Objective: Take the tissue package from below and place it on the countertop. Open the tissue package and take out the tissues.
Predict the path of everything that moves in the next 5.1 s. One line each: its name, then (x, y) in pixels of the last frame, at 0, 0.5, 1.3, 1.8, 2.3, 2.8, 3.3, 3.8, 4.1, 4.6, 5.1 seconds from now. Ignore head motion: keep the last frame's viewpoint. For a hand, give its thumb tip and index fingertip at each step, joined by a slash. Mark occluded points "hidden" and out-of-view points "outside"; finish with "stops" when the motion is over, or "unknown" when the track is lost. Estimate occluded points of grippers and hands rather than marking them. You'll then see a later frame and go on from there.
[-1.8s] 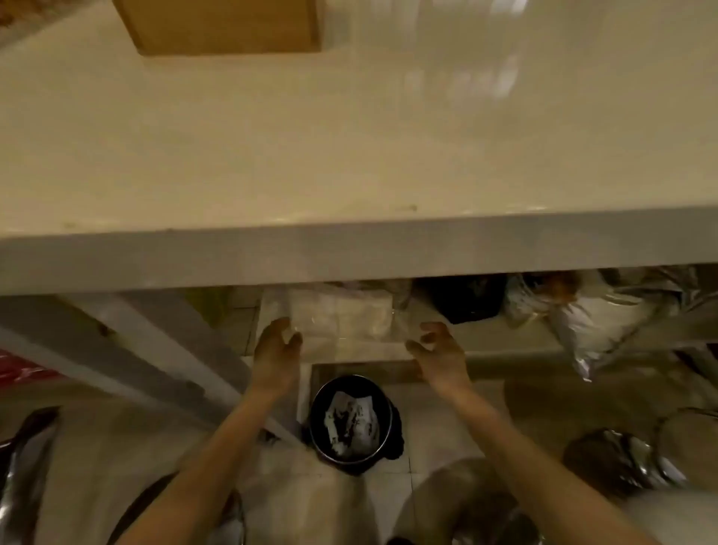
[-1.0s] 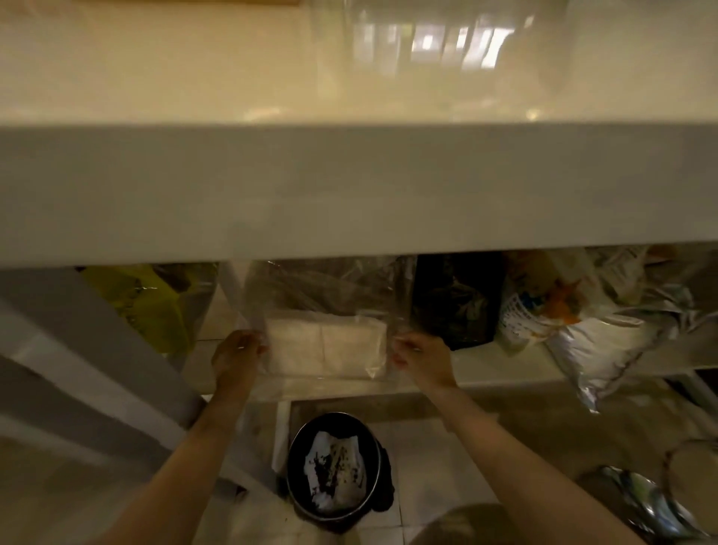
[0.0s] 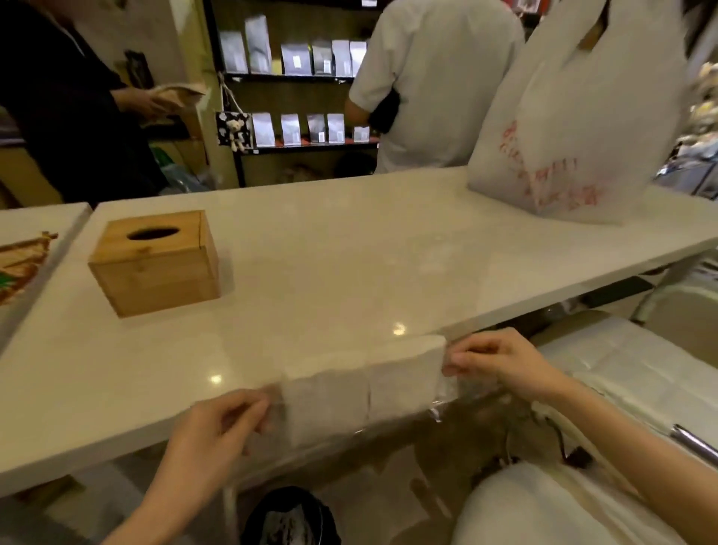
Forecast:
clear plastic tissue package: (361, 399) (309, 244) (310, 238) (312, 241) (306, 252) (319, 254) (323, 273) (321, 296) (308, 274) stops
stack of white tissues: (326, 406) (292, 289) (283, 270) stops
stack of white tissues: (405, 382) (365, 276) (343, 262) stops
left hand: (263, 408)/(276, 415) (233, 272)/(244, 275) (235, 271)/(235, 276) (272, 244)/(271, 243) (334, 237)/(344, 240) (330, 211)/(347, 243) (336, 228)/(346, 252) (342, 300)/(336, 251) (337, 287)/(331, 245) (186, 231)/(162, 194) (162, 253)/(135, 205)
right hand: (455, 360)/(443, 359) (405, 253)/(398, 251) (368, 250)/(372, 250) (367, 250)/(374, 246) (366, 251)/(372, 247) (391, 223)/(399, 222) (408, 273)/(401, 298) (350, 272)/(360, 280) (294, 242)/(292, 243) (186, 234)/(182, 197) (186, 253)/(176, 205)

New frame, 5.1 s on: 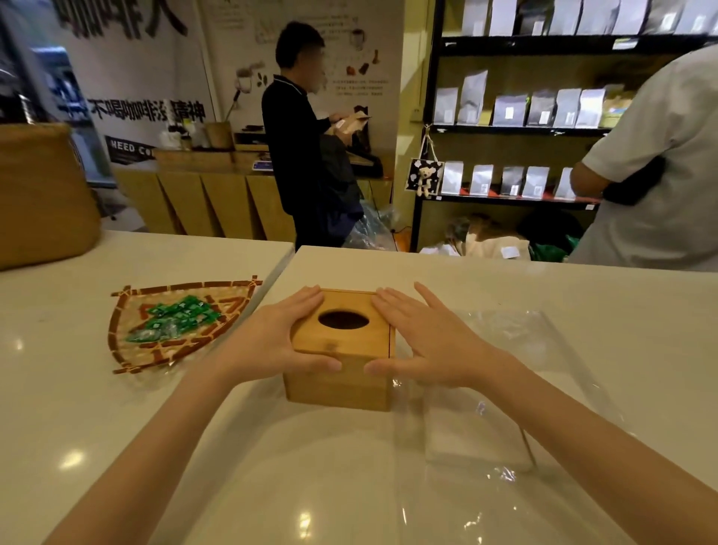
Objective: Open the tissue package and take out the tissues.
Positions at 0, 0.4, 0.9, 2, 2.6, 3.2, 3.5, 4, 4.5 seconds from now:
clear plastic tissue package: (510, 433) (510, 433) (510, 433) (530, 463) (554, 465) (541, 458) (522, 441) (521, 438) (518, 451)
stack of white tissues: (473, 425) (473, 425) (473, 425) (473, 425) (473, 425) (473, 425) (497, 407) (513, 429) outside
wooden tissue box lid: (342, 323) (342, 308) (350, 271) (350, 264) stops
left hand: (340, 367)/(329, 286) (342, 328)/(331, 289) (324, 267)/(320, 268) (563, 534)/(567, 501) (592, 528)/(596, 485) (569, 395)/(587, 383) (476, 353)/(471, 332) (473, 343)/(480, 341) (471, 380)/(487, 352)
right hand: (363, 367)/(367, 292) (362, 324)/(361, 296) (373, 238)/(377, 282) (479, 394)/(495, 352) (579, 393)/(553, 362) (549, 487)/(530, 416) (488, 439)/(483, 376) (495, 468)/(489, 400) outside/(560, 531)

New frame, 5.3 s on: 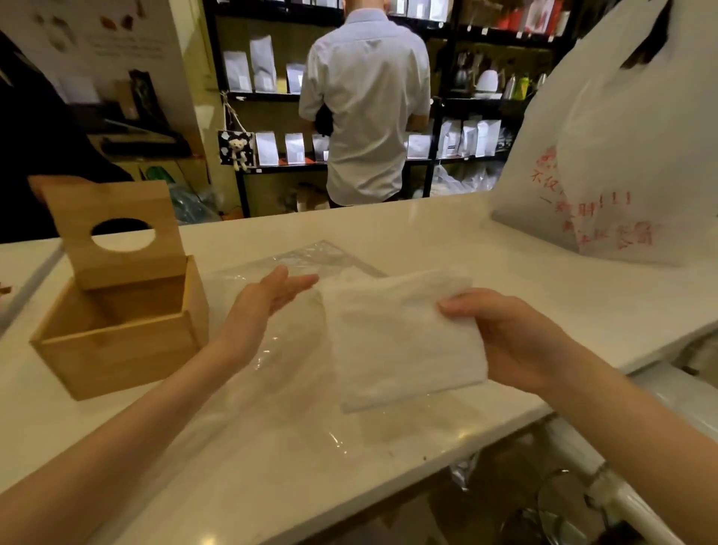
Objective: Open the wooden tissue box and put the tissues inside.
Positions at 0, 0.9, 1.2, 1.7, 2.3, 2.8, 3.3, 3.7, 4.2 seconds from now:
stack of white tissues: (404, 337) (111, 285) (123, 287) (124, 292) (138, 307) (145, 315) (147, 317) (147, 324) (149, 313)
left hand: (285, 261)/(324, 275) (57, 269)/(66, 267) (70, 258)/(66, 267) (81, 270)/(70, 270) (98, 287)/(86, 296) (110, 300)/(93, 314) (112, 333)/(111, 305) (103, 337)/(109, 319) (134, 241)/(119, 249)
right hand: (447, 318)/(402, 309) (159, 257)/(158, 262) (163, 247)/(163, 257) (161, 252)/(164, 253) (171, 275)/(174, 276) (176, 281)/(179, 278) (185, 291)/(180, 293) (193, 309)/(198, 294) (183, 253)/(187, 258)

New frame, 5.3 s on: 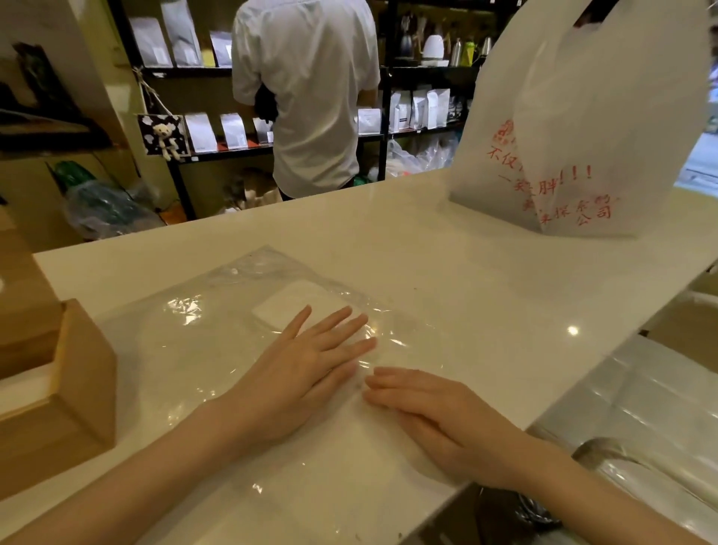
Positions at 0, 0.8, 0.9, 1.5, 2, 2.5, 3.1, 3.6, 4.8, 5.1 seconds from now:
clear plastic tissue package: (275, 388) (278, 383) (278, 387) (273, 388) (281, 382) (229, 358) stops
stack of white tissues: (297, 312) (307, 317) (312, 320) (388, 404) (460, 479) (333, 370) outside outside outside outside
left hand: (359, 361)/(385, 332) (264, 310)/(283, 282) (272, 312)/(292, 286) (303, 337)/(303, 296) (306, 340)/(302, 297) (259, 295)/(329, 326) outside/(8, 332) outside outside outside
right hand: (392, 405)/(359, 386) (302, 364)/(296, 317) (311, 374)/(302, 323) (403, 529)/(379, 411) (487, 491)/(446, 445) (381, 323)/(353, 324) (76, 320)/(71, 332) outside/(6, 320) (27, 331)/(41, 325) (36, 332)/(53, 321)

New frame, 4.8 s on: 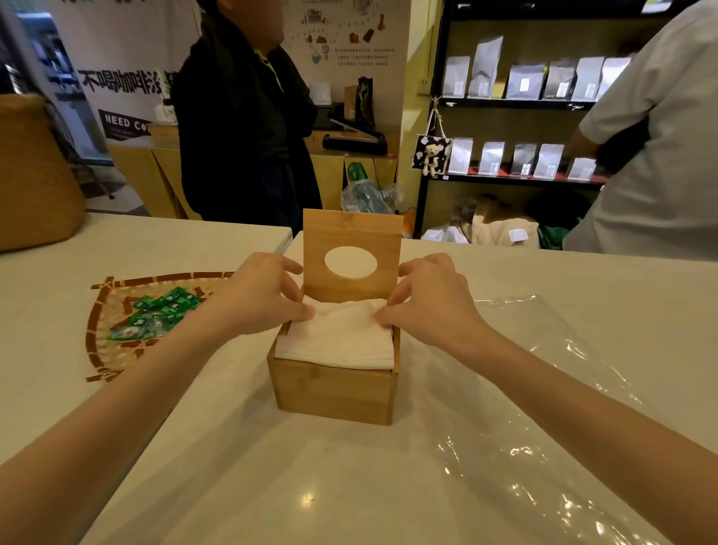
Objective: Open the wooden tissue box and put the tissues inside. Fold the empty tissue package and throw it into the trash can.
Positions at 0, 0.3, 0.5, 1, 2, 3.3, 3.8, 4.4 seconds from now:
clear plastic tissue package: (533, 421) (533, 421) (533, 421) (533, 421) (533, 421) (533, 421) (533, 421) (555, 486)
wooden tissue box lid: (351, 260) (351, 260) (351, 260) (351, 260) (351, 260) (335, 304) (342, 323) (341, 324)
left hand: (313, 302)/(305, 303) (318, 309)/(306, 314) (320, 311)/(310, 315) (316, 305)/(313, 301) (295, 345)/(316, 321) (309, 317)/(327, 295) (310, 368)/(329, 333) (507, 452)/(476, 402)
right hand: (376, 307)/(382, 306) (378, 310)/(386, 305) (385, 317)/(389, 313) (377, 314)/(383, 314) (375, 363)/(394, 351) (361, 322)/(345, 301) (358, 368)/(355, 338) (565, 371)/(556, 350)

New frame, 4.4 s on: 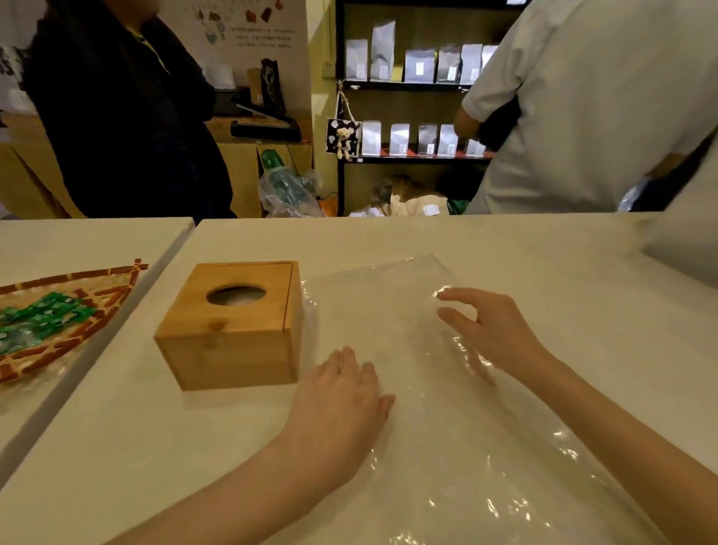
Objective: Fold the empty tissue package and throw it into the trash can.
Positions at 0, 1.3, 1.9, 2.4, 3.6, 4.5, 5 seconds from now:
clear plastic tissue package: (432, 399) (477, 380) (472, 372) (475, 355) (492, 286) (473, 348) (497, 368)
left hand: (393, 380)/(371, 347) (387, 348)/(381, 310) (382, 300)/(377, 260) (391, 270)/(392, 241) (438, 243)/(442, 230) (425, 258)/(420, 249) (423, 317)/(408, 324)
right hand: (440, 308)/(435, 293) (539, 306)/(548, 280) (555, 300)/(553, 270) (578, 285)/(587, 252) (556, 241)/(546, 240) (549, 304)/(541, 266) (575, 266)/(564, 262)

